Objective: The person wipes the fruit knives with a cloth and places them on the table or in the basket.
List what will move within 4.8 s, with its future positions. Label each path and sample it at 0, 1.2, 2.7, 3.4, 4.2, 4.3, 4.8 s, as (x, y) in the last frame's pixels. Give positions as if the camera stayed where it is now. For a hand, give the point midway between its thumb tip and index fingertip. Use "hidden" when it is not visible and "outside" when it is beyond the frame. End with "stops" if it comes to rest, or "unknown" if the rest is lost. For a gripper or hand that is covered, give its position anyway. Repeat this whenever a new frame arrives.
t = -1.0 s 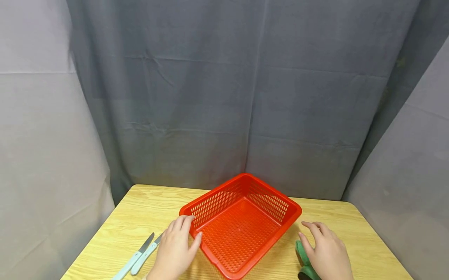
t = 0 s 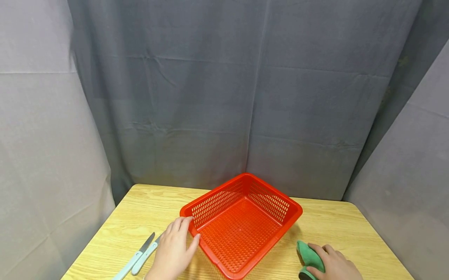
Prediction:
white-handled fruit knife: hidden hidden (165, 257) (165, 257) (161, 250) (160, 248) (157, 241)
left hand: (203, 223) (196, 225) (173, 258) (170, 262) (165, 253) (163, 251) (161, 247)
right hand: (310, 255) (311, 258) (313, 253) (313, 253) (313, 250) (314, 250) (317, 247)

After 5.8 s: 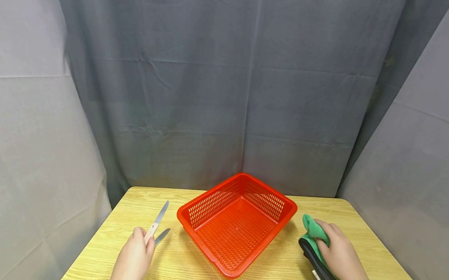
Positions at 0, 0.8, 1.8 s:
white-handled fruit knife: (152, 230) (162, 223) (178, 214)
green cloth with black edge: (314, 244) (310, 237) (297, 233)
left hand: (158, 235) (169, 227) (184, 218)
right hand: (318, 227) (314, 216) (301, 210)

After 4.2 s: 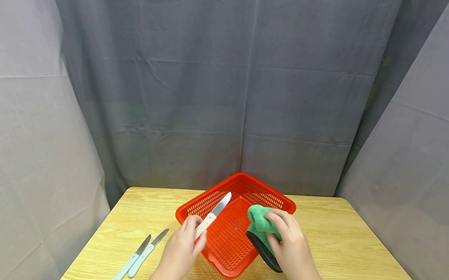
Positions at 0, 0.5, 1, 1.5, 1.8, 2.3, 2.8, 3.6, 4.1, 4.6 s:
white-handled fruit knife: (208, 220) (216, 224) (222, 227) (222, 227) (222, 226) (225, 224) (225, 224) (222, 221) stops
green cloth with black edge: (262, 230) (255, 232) (248, 232) (247, 232) (247, 231) (250, 227) (255, 223) (261, 219) (251, 223) (244, 228)
left hand: (211, 225) (217, 229) (222, 231) (223, 231) (223, 230) (225, 229) (226, 229) (223, 226) stops
right hand: (271, 220) (263, 225) (255, 225) (254, 227) (253, 226) (258, 220) (262, 217) (269, 213) (260, 218) (252, 223)

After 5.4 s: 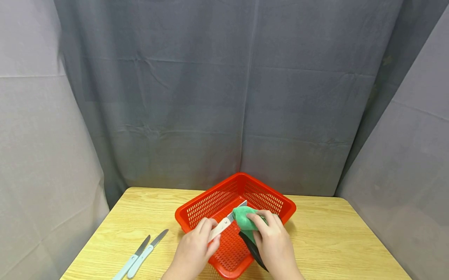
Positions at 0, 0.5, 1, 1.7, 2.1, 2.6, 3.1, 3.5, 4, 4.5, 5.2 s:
white-handled fruit knife: (223, 225) (224, 225) (224, 226) (222, 224) (222, 225) (224, 226) (225, 227) (223, 225) (215, 219) (215, 218) (219, 220)
green cloth with black edge: (248, 226) (253, 224) (258, 221) (248, 225) (243, 229) (246, 227) (252, 223) (264, 218) (267, 217) (259, 219) (245, 227)
left hand: (224, 229) (225, 230) (226, 230) (224, 229) (224, 229) (224, 230) (224, 231) (224, 230) (218, 222) stops
right hand: (258, 220) (261, 218) (267, 216) (257, 220) (251, 223) (254, 221) (261, 218) (272, 212) (275, 211) (267, 213) (252, 222)

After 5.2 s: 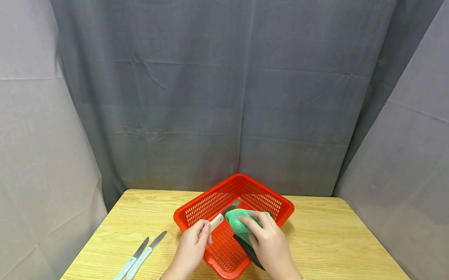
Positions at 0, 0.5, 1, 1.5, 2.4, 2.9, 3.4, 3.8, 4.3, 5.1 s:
green cloth with black edge: (243, 228) (242, 229) (246, 225) (255, 220) (240, 228) (239, 228) (241, 227) (243, 226) (247, 224) (251, 220)
right hand: (250, 223) (249, 223) (255, 219) (263, 215) (249, 222) (247, 223) (250, 222) (252, 221) (256, 219) (260, 216)

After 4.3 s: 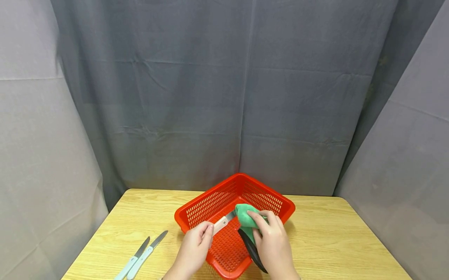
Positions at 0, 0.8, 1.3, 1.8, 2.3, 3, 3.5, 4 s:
green cloth with black edge: (248, 223) (252, 220) (242, 227) (243, 227) (247, 224) (252, 220) (245, 224) (241, 229)
right hand: (257, 218) (261, 215) (251, 222) (251, 221) (256, 218) (261, 214) (254, 219) (249, 224)

